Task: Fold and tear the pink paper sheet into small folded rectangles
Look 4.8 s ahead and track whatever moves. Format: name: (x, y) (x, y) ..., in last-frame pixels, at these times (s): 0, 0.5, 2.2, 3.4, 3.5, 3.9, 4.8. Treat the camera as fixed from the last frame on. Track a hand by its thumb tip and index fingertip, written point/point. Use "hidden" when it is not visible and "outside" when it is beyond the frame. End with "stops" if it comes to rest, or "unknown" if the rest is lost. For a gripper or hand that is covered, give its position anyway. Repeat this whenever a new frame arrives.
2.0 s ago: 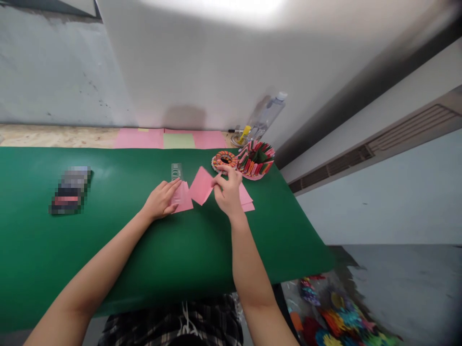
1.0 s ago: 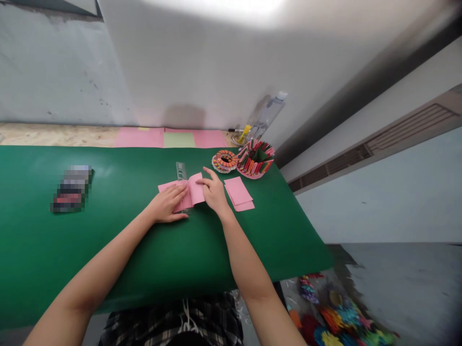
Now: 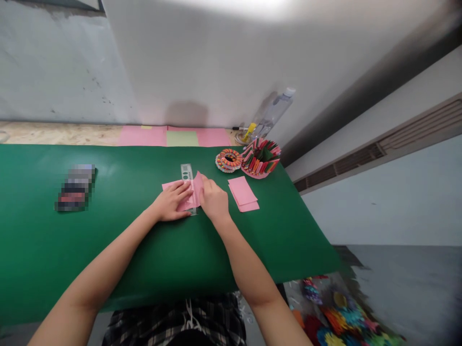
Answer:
clear plastic stencil ruler: (189, 188) (189, 188) (190, 190) (189, 188) (190, 186) (212, 185) (211, 185)
pink paper piece: (200, 186) (190, 187) (199, 186) (182, 196) (182, 196) (182, 196) (181, 191)
left hand: (191, 215)/(193, 191) (191, 215)/(191, 188) (191, 216)/(193, 188) (193, 211)/(192, 184) (193, 211)/(192, 182) (190, 206)/(190, 186) (184, 192)/(183, 191)
right hand: (202, 187)/(201, 175) (194, 192)/(194, 195) (210, 190)/(207, 179) (194, 198)/(192, 185) (198, 196)/(195, 184) (225, 196)/(221, 189) (185, 194)/(185, 190)

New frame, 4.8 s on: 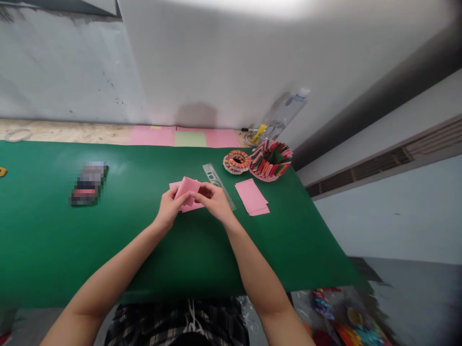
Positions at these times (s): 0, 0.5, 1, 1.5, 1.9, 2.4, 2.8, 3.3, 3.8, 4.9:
pink paper piece: (188, 190) (192, 192) (193, 191) (192, 192) (192, 193) (193, 193) (195, 192) (195, 192) (196, 193) (200, 193)
left hand: (191, 192)/(190, 191) (193, 194)/(192, 191) (191, 192)/(189, 185) (190, 192)/(188, 186) (190, 192)/(188, 187) (189, 190)/(184, 187) (189, 192)/(184, 191) (191, 195)/(191, 188) (191, 198)/(192, 183) (193, 207)/(195, 183)
right hand: (192, 194)/(192, 189) (199, 190)/(198, 190) (196, 193)/(196, 188) (196, 195)/(198, 187) (197, 193)/(198, 187) (197, 193)/(201, 189) (199, 191)/(202, 186) (200, 191)/(203, 183) (200, 192)/(205, 175) (204, 190)/(210, 174)

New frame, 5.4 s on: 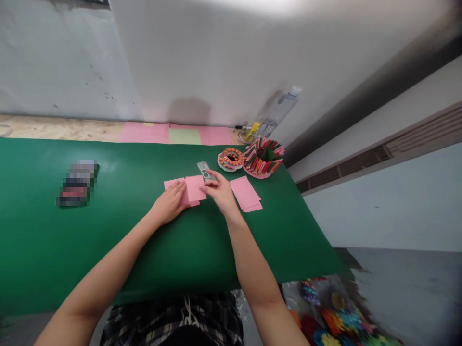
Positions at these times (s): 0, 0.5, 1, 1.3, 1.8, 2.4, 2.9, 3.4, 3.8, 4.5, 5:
pink paper piece: (196, 188) (203, 187) (207, 184) (207, 188) stops
left hand: (188, 203)/(187, 186) (188, 201)/(188, 182) (184, 194)/(188, 190) (179, 188)/(179, 181) (182, 186)/(180, 182) (183, 188)/(182, 183) (186, 190)/(185, 186) stops
right hand: (200, 186)/(205, 171) (206, 184)/(214, 166) (212, 183)/(219, 164) (214, 186)/(215, 169) (200, 186)/(202, 173) (189, 190)/(190, 185) (189, 190)/(191, 191) (191, 189)/(188, 189) (190, 189)/(188, 190) (188, 192)/(188, 188) (188, 194)/(189, 190)

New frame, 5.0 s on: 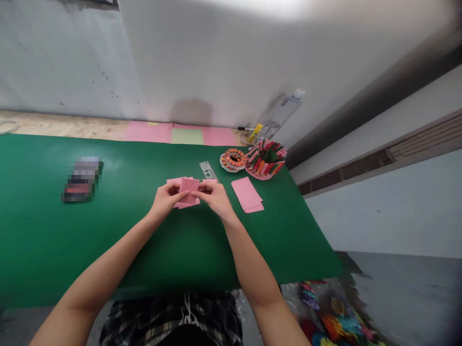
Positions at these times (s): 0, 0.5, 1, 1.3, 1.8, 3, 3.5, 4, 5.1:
pink paper piece: (189, 190) (189, 190) (192, 192) (194, 189) (194, 192) (195, 194) (212, 189) stops
pink paper piece: (185, 196) (185, 196) (185, 196) (185, 196) (185, 196) (185, 196) (185, 196) (188, 193) (194, 188)
left hand: (191, 192)/(186, 189) (191, 192)/(186, 189) (187, 193)/(182, 187) (186, 195)/(188, 194) (189, 196)/(193, 184) (185, 194)/(188, 176) (191, 200)/(190, 182) (190, 199)/(195, 187) (189, 190)/(187, 184)
right hand: (191, 193)/(192, 189) (191, 193)/(193, 190) (194, 195)/(194, 188) (195, 194)/(196, 186) (197, 194)/(196, 187) (200, 194)/(199, 185) (221, 187)/(220, 182) (217, 183)/(220, 173) (190, 191)/(190, 188)

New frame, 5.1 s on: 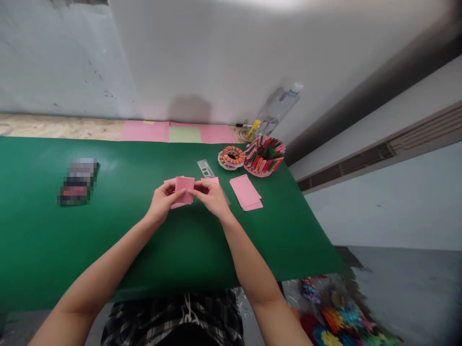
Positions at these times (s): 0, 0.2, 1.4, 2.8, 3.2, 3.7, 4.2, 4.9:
right hand: (187, 190)/(187, 187) (187, 191)/(186, 186) (188, 192)/(187, 186) (193, 191)/(192, 183) stops

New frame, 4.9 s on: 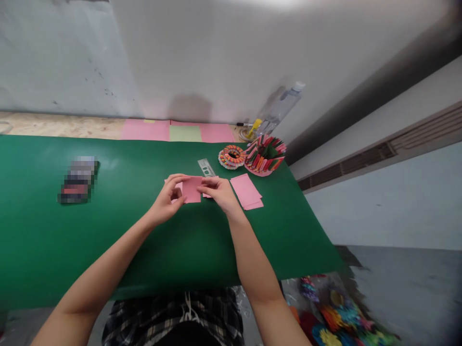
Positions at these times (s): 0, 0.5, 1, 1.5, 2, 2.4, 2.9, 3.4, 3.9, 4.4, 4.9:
pink paper piece: (191, 189) (192, 189) (192, 188) (193, 187) (208, 185) stops
left hand: (188, 197)/(192, 179) (189, 199)/(192, 178) (190, 201)/(191, 176) (191, 207)/(188, 170) (185, 198)/(180, 178) (186, 200)/(184, 179) (187, 200)/(183, 178) (184, 194)/(187, 183) (185, 187)/(183, 186) stops
right hand: (196, 187)/(195, 182) (196, 188)/(195, 182) (196, 186)/(197, 181) (198, 184)/(199, 179) (216, 182)/(215, 175) (213, 179)/(215, 171) (215, 177)/(213, 171) (214, 177)/(212, 172) (191, 188)/(193, 180) (186, 193)/(188, 193) (187, 191)/(189, 190)

